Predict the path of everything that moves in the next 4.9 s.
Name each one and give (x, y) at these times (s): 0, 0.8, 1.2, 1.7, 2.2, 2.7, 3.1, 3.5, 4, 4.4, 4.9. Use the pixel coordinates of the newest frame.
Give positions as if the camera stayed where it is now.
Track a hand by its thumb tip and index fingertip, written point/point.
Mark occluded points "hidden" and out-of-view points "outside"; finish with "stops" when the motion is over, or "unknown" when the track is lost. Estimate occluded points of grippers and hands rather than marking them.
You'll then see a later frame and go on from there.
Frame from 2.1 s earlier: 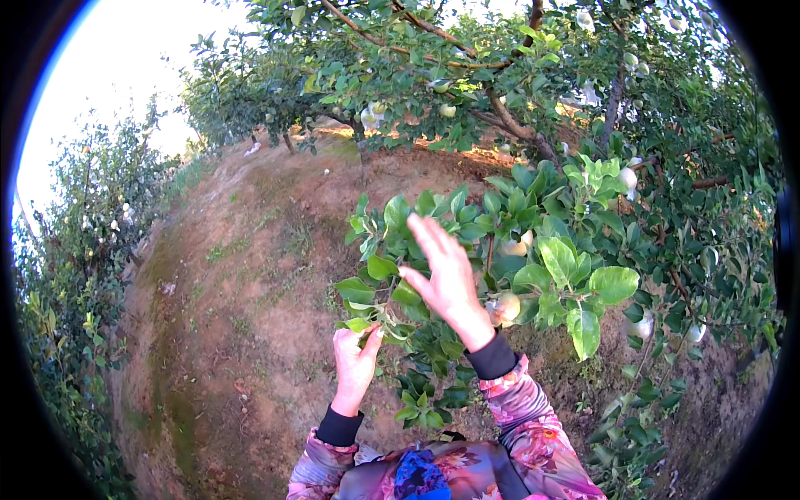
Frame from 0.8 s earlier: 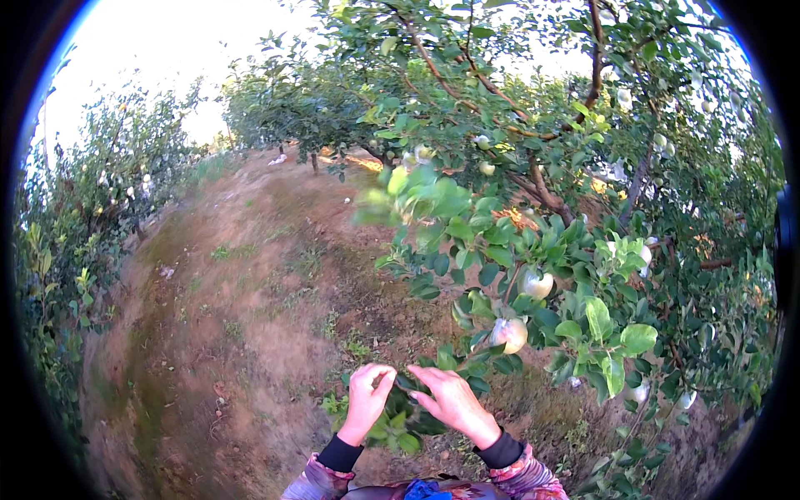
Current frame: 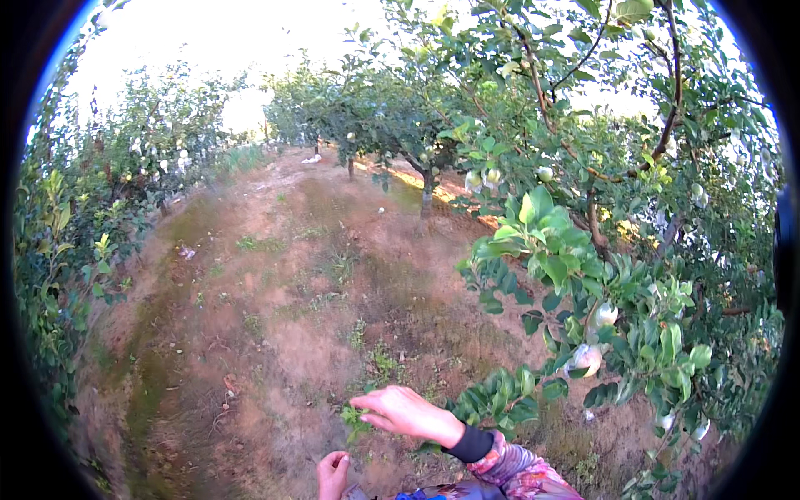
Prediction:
long reddish branch with pale green shoots: hidden hidden (434, 104) (434, 104) (434, 104) (434, 104) (419, 85) (422, 91) (406, 119) (398, 126) (398, 147)
left hand: (349, 457)/(350, 455) (342, 420)/(339, 419) (354, 394)/(352, 394) (340, 372)/(338, 373) (308, 346)/(309, 347) (326, 314)/(325, 318) (328, 303)/(328, 307) (326, 296)/(326, 300) (330, 198)/(332, 196) (357, 117)/(361, 117) (349, 145)/(352, 143)
right hand: (367, 418)/(357, 401) (431, 174)/(428, 174) (474, 142)/(465, 148) (443, 154)/(439, 157) (421, 154)/(415, 160) (409, 107)/(406, 106) (417, 89)/(412, 89) (417, 96)/(416, 101) (408, 123)/(406, 131) (404, 135)/(401, 138) (395, 154)/(399, 156)

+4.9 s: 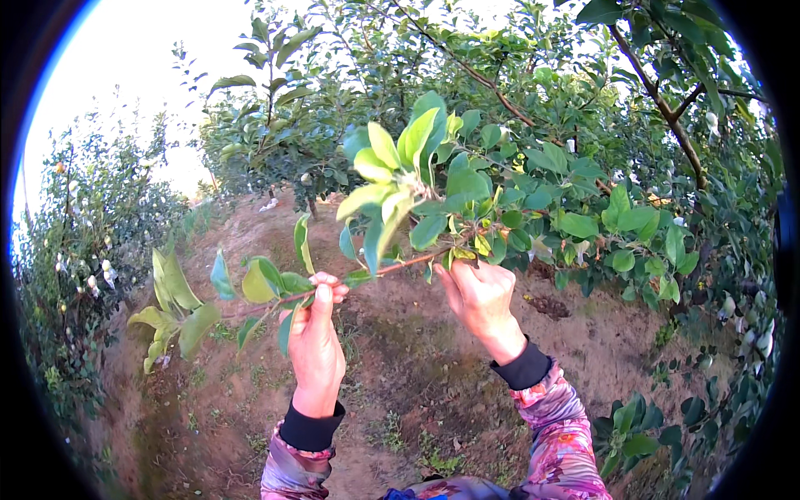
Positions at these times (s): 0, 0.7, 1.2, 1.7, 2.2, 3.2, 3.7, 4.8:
long reddish branch with pale green shoots: (444, 250) (441, 251) (448, 247) (441, 265) (452, 257) (446, 260) (424, 267) (443, 254)
small withered yellow leaf: (464, 252) (474, 249) (399, 376) hidden hidden hidden hidden hidden
small yellow-green leaf: hidden hidden hidden hidden hidden (481, 221) (478, 278) hidden
left hand: (321, 289)/(326, 277) (339, 325)/(339, 312) (340, 326)/(342, 311) (343, 332)/(343, 316) (346, 341)/(349, 325) (339, 341)/(338, 325) (343, 350)/(342, 335) (321, 345)/(326, 330)
right hand: (439, 270)/(456, 275) (451, 278)/(476, 259) (421, 360)/(425, 352) (450, 290)/(457, 289) (430, 260)/(428, 249) (478, 236)/(485, 217) (429, 282)/(471, 225) (543, 213)/(546, 211)

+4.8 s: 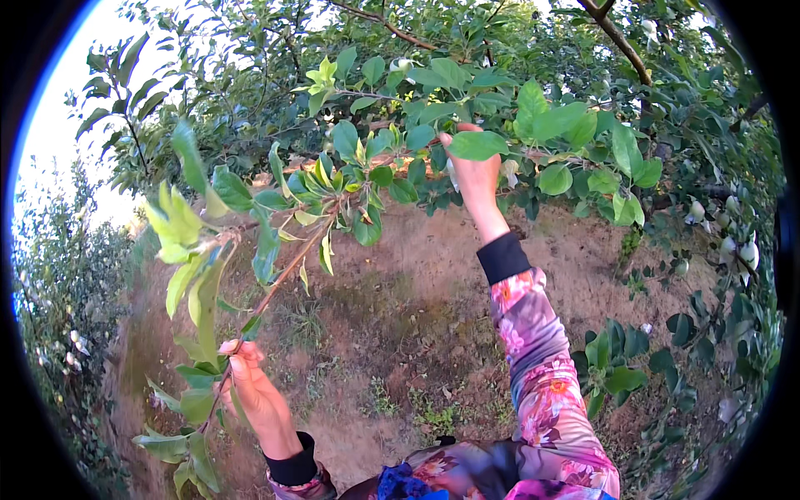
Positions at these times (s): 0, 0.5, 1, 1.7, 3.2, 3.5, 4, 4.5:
long reddish branch with pale green shoots: (331, 219) (333, 212) (333, 218) (326, 187) hidden hidden hidden hidden
left hand: (231, 359)/(234, 339) (232, 359)/(232, 340) (234, 362)/(236, 344) (220, 328)/(225, 311) (367, 386)/(369, 377) (378, 381)/(381, 372) (435, 325)/(439, 319) (441, 320)/(446, 315)
right hand: (455, 139)/(460, 136) (417, 166)/(425, 153) (474, 121)/(483, 110) (483, 160)/(485, 141) (484, 350)/(490, 328) (498, 285)/(502, 272) (472, 186)/(492, 167) (469, 230)/(471, 223)

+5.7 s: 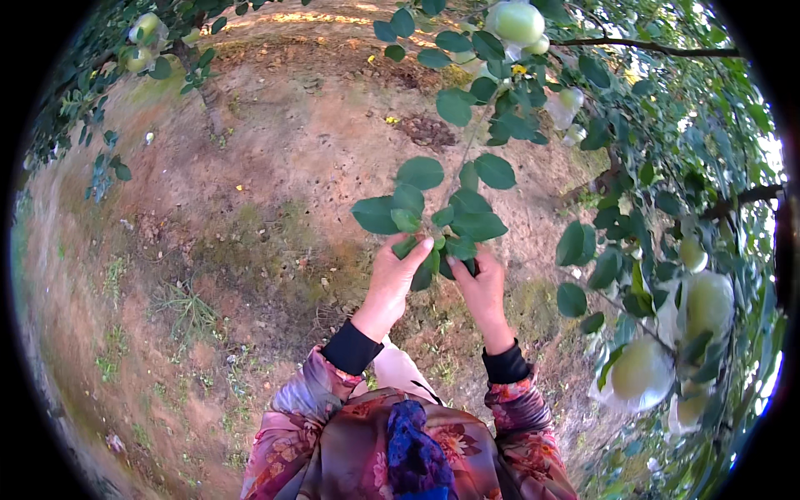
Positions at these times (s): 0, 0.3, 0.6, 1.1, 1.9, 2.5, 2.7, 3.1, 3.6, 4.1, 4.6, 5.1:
thin drooping twig with dark oval leaves: (444, 210) (445, 207) (449, 200) (446, 197) (453, 201) (446, 195) (446, 196) (422, 195) (416, 191) stops
left hand: (426, 240)/(423, 228) (424, 242)/(422, 234) (425, 248)/(424, 235) (426, 251)/(427, 239) (432, 249)/(435, 240) (412, 247)/(417, 238) (397, 247)/(406, 242) (353, 231)/(359, 230) (338, 231)/(343, 232) stops
right hand: (455, 260)/(457, 239) (455, 268)/(454, 246) (486, 254)/(490, 231) (449, 251)/(452, 240) (456, 245)/(459, 243) (443, 261)/(449, 248) (441, 267)/(449, 255) (492, 177)/(496, 171) (506, 79)/(518, 80) (512, 85)/(515, 91) (521, 87)/(521, 92) (511, 80)/(515, 74)

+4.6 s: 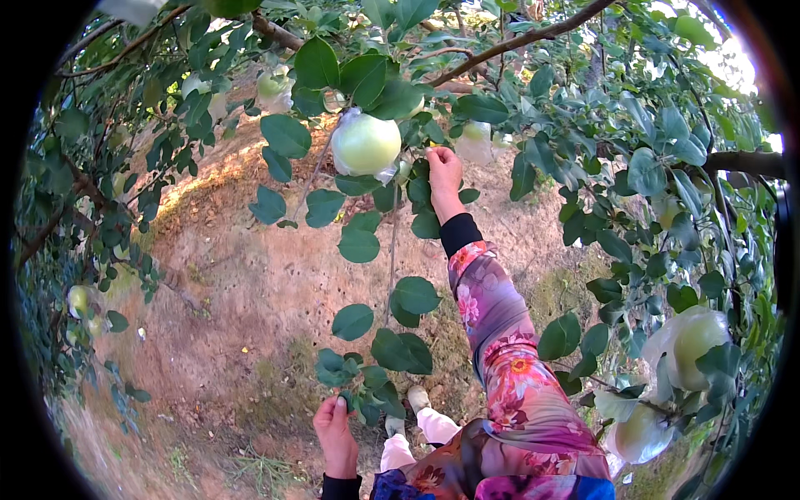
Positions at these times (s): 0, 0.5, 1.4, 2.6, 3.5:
thin drooping twig with dark oval leaves: (382, 337) (380, 337) (384, 336) (395, 334) (397, 355)
leafy spur with a bagged green apple: (366, 142) (366, 142) (366, 142) (366, 142) (383, 169)
left hand: (338, 400)/(343, 399) (340, 399)/(346, 398) (343, 400)/(347, 398) (364, 401)/(368, 399) (330, 357)/(334, 354)
right hand: (425, 150)/(428, 153) (411, 149)/(413, 139) (411, 155)/(412, 151) (460, 152)/(452, 146) (423, 150)/(415, 131)

